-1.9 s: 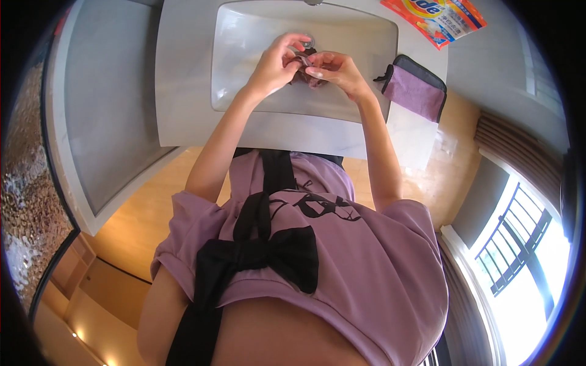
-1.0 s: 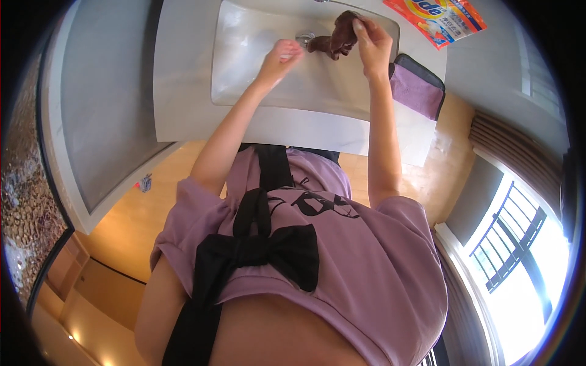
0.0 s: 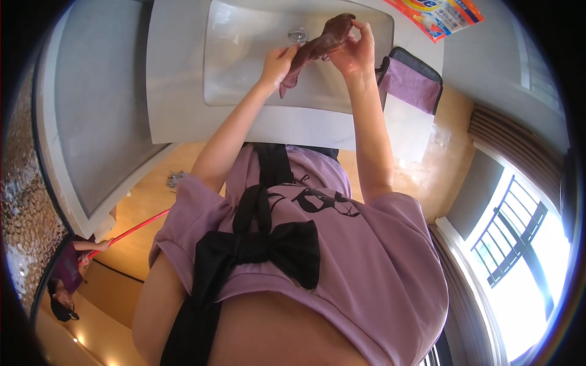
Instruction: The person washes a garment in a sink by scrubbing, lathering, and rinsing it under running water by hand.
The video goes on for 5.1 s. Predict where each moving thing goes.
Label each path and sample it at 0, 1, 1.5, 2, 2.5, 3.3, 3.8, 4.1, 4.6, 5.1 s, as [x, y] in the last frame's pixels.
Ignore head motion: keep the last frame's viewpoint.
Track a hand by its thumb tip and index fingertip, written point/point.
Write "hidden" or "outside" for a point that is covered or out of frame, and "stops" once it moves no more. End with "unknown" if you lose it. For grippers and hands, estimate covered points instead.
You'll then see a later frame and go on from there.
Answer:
small wet brown garment: [319, 46] [324, 44] [328, 46] [315, 45] [305, 61] [307, 38] [296, 55] [300, 71] [306, 64] [307, 68]
left hand: [296, 47]/[299, 54] [305, 44]/[318, 50] [316, 37]/[317, 45] [306, 38]/[315, 45] [307, 34]/[319, 43] [278, 24]/[292, 32] [284, 32]/[296, 42] [293, 37]/[298, 45] [304, 39]/[309, 47] [303, 44]/[303, 54]
right hand: [358, 24]/[347, 22] [296, 44]/[305, 59] [311, 34]/[315, 52] [297, 37]/[303, 52] [316, 14]/[318, 25] [335, 20]/[329, 29] [288, 33]/[296, 50] [289, 37]/[296, 52] [302, 31]/[307, 43] [306, 32]/[308, 45]

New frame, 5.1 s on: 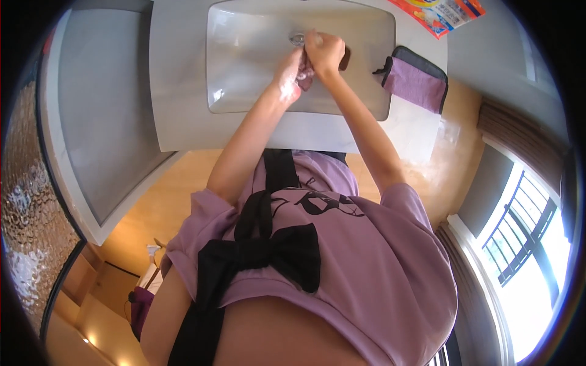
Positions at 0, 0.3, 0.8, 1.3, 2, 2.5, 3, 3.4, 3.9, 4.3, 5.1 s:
small wet brown garment: [307, 73] [305, 81] [322, 54] [345, 44] [313, 74] [313, 86] [312, 53] [300, 76] [323, 57] [319, 59] [319, 71]
left hand: [301, 49]/[301, 60] [302, 55]/[310, 62] [319, 71]/[316, 68] [334, 66]/[327, 59] [310, 45]/[320, 52] [309, 56]/[316, 62] [310, 50]/[316, 53] [293, 57]/[297, 64] [315, 66]/[312, 61] [307, 68]/[303, 66] [307, 75]/[308, 74]
right hand: [302, 37]/[306, 50] [298, 40]/[302, 51] [345, 22]/[337, 32] [373, 23]/[356, 25] [313, 45]/[316, 51] [301, 49]/[304, 55] [304, 52]/[307, 59] [320, 68]/[322, 64] [340, 33]/[347, 31] [339, 37]/[347, 36] [351, 60]/[352, 52]

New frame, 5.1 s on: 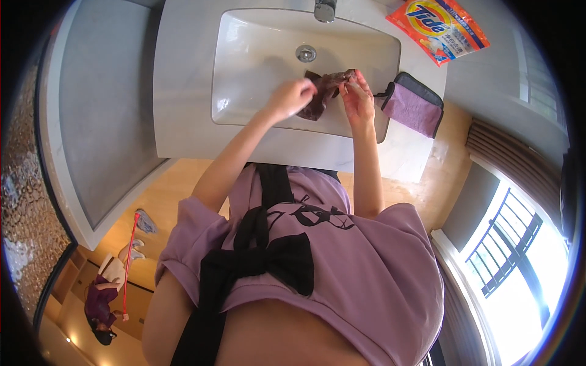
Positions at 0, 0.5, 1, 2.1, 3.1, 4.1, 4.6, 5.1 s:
small wet brown garment: [322, 90] [328, 86] [315, 69] [306, 109] [310, 107] [308, 106] [309, 84] [304, 84]
left hand: [310, 93]/[311, 91] [337, 63]/[345, 75] [326, 44]/[328, 51] [306, 60]/[312, 69] [313, 66]/[315, 76] [311, 69]/[317, 76] [314, 65]/[324, 71] [295, 79]/[297, 67]
right hand: [354, 82]/[356, 73] [359, 91]/[356, 67] [328, 87]/[324, 78] [306, 51]/[309, 61] [302, 67]/[304, 73] [299, 68]/[301, 78] [322, 44]/[322, 53] [336, 84]/[330, 78]

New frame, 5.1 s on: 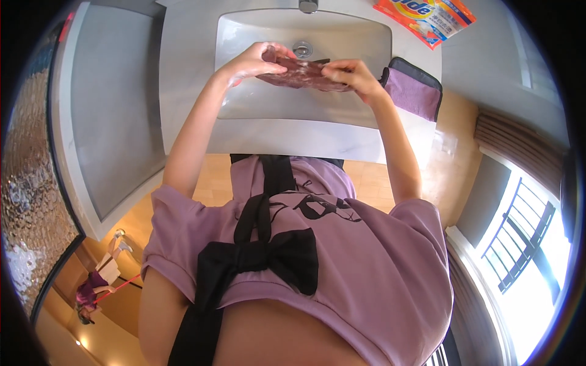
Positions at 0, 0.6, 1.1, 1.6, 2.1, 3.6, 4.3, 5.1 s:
small wet brown garment: [302, 73] [304, 55] [302, 55] [317, 76] [310, 77] [312, 61] [304, 88] [309, 95]
left hand: [292, 67]/[295, 58] [291, 49]/[306, 54] [308, 49]/[309, 60] [320, 51]/[319, 61] [311, 51]/[314, 62] [299, 36]/[309, 49] [311, 52]/[314, 60] [309, 55]/[319, 63]
right hand: [333, 72]/[328, 68] [298, 55]/[302, 61] [296, 63]/[297, 68] [316, 48]/[316, 58] [304, 46]/[307, 61] [325, 41]/[327, 54] [301, 47]/[304, 58] [298, 44]/[307, 57]

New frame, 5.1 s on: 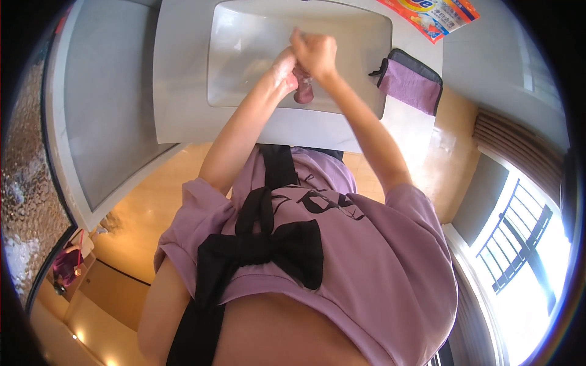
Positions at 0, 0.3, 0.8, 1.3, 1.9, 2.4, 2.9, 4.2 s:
small wet brown garment: [303, 84] [297, 54] [289, 61] [275, 43] [296, 79] [288, 42] [302, 60] [304, 80]
left hand: [303, 43]/[313, 51] [293, 31]/[299, 37] [285, 46]/[283, 57] [266, 30]/[276, 43] [290, 47]/[304, 56] [285, 27]/[289, 37] [294, 34]/[310, 54] [303, 50]/[312, 55]
right hand: [292, 32]/[301, 45] [326, 17]/[309, 20] [316, 20]/[310, 28] [262, 55]/[278, 61] [290, 36]/[293, 41] [268, 46]/[275, 48] [325, 6]/[320, 19] [300, 38]/[304, 43]

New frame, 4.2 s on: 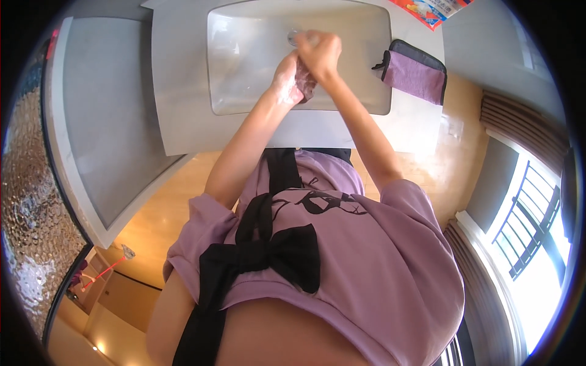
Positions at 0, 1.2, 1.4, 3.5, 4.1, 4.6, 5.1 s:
small wet brown garment: [305, 81] [303, 60] [308, 62] [305, 67] [305, 53] [301, 46] [293, 81]
left hand: [300, 49]/[309, 54] [297, 74]/[297, 62] [296, 63]/[297, 45] [290, 45]/[295, 51] [278, 31]/[292, 41] [269, 46]/[272, 45] [279, 44]/[292, 46]
right hand: [295, 39]/[300, 43] [314, 57]/[298, 33] [300, 50]/[299, 48] [290, 55]/[300, 63] [330, 24]/[338, 32] [371, 23]/[361, 26] [278, 39]/[285, 46]

